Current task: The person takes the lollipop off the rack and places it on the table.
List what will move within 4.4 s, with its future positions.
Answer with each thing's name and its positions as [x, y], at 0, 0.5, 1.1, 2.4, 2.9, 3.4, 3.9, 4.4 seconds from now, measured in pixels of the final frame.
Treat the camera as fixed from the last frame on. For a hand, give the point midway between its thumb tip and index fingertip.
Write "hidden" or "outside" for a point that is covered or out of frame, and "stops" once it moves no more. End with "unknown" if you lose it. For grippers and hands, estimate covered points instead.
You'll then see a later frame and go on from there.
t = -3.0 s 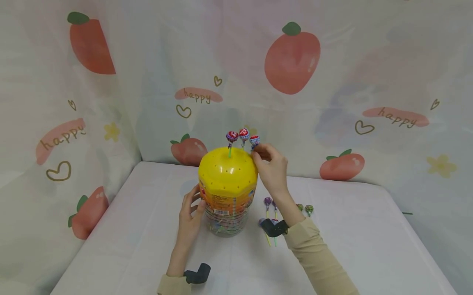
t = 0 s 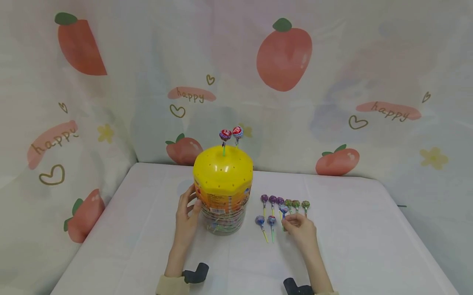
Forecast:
blue lollipop with green stick: [284, 213] [284, 223] [281, 226] [283, 236] stops
right hand: [292, 220] [293, 230] [292, 232] [289, 197] [277, 172] [262, 155] [250, 146] [245, 143]

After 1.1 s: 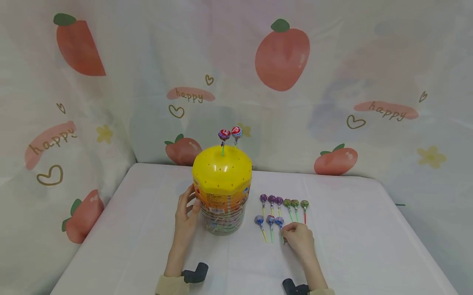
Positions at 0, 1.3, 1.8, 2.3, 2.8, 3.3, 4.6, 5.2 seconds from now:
blue lollipop with yellow stick: [236, 135] [236, 135] [236, 135] [236, 135] [236, 135] [236, 135] [252, 134] [269, 151]
right hand: [291, 232] [288, 196] [276, 171] [260, 155] [249, 146] [244, 143] [258, 143] [274, 160]

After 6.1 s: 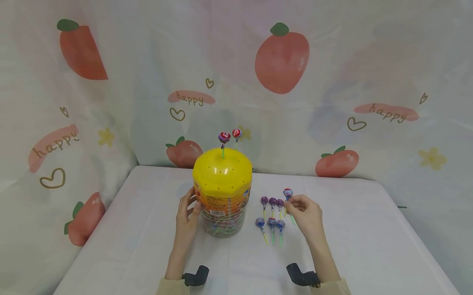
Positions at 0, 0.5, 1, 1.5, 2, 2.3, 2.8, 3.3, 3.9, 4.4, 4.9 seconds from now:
blue lollipop with yellow stick: [288, 197] [294, 211] [294, 223] [292, 229] [290, 229] [290, 229] [290, 238] stops
right hand: [294, 202] [301, 216] [303, 230] [302, 234] [301, 235] [301, 235] [301, 226] [292, 199] [278, 166] [260, 151] [248, 142]

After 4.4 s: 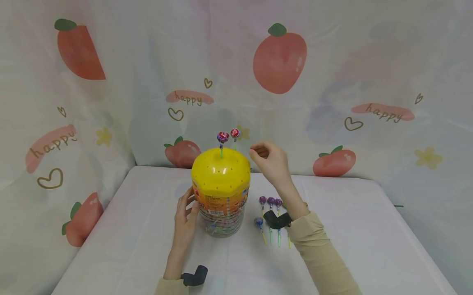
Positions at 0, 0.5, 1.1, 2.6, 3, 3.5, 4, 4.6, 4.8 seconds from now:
blue lollipop with green stick: [235, 135] [235, 135] [235, 135] [268, 157] [282, 180] [290, 200] [298, 217] [300, 226] [298, 229]
right hand: [259, 150] [247, 142] [244, 142] [274, 163] [288, 187] [298, 205] [305, 222] [309, 232] [309, 234]

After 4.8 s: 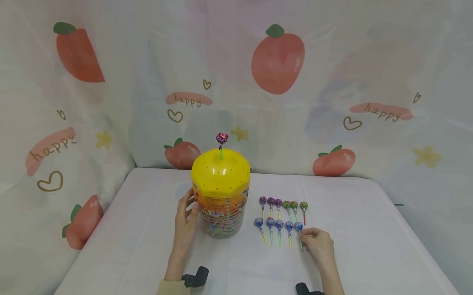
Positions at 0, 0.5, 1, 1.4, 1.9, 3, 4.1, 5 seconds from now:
purple lollipop with green stick: [222, 142] [222, 142] [222, 142] [222, 142] [222, 142] [222, 142] [222, 141] [236, 146]
right hand: [309, 234] [309, 234] [311, 229] [305, 213] [293, 190] [247, 153] [230, 147] [243, 151]

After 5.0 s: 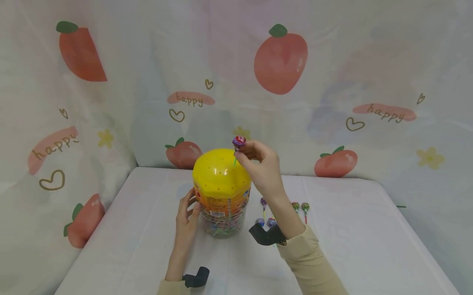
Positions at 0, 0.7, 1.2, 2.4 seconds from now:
purple lollipop with green stick: [238, 146] [274, 176] [295, 198] [311, 227]
right hand: [245, 152] [280, 182] [300, 203] [319, 230]

